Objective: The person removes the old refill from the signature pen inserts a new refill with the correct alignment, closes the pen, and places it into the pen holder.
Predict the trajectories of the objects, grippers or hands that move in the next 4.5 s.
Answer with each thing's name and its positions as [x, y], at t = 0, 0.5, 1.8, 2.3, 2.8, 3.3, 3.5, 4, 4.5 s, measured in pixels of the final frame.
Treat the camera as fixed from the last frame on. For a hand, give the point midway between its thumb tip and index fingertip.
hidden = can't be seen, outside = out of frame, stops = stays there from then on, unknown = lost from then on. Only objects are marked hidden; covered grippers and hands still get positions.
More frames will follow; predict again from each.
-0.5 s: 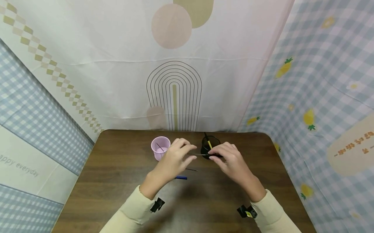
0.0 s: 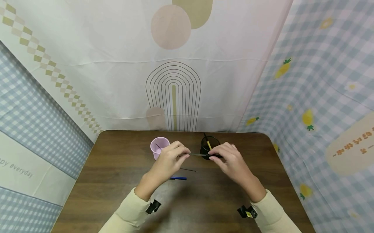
left hand: [191, 155] [192, 154] [197, 155] [198, 156] [199, 155] [193, 153] [189, 155] [186, 163] [183, 170]

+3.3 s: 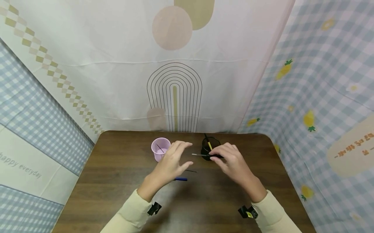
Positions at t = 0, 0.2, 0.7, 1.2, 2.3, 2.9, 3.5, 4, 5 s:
blue pen barrel: [179, 179] [179, 179] [179, 179] [179, 179] [180, 180] [180, 180] [179, 177] [179, 171] [182, 159]
left hand: [194, 153] [190, 156] [187, 164] [184, 171] [182, 180] [181, 179] [180, 176] [179, 172] [182, 158]

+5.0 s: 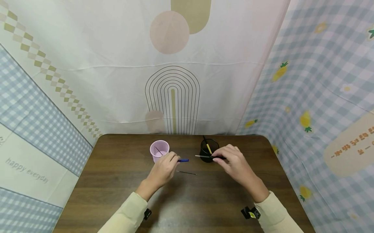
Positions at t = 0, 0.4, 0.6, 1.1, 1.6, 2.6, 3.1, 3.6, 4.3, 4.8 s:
blue pen barrel: [179, 161] [179, 157] [180, 156] [183, 154] [186, 156] [192, 157] [195, 158] stops
left hand: [181, 160] [181, 156] [182, 155] [185, 154] [187, 156] [193, 157] [195, 157] stops

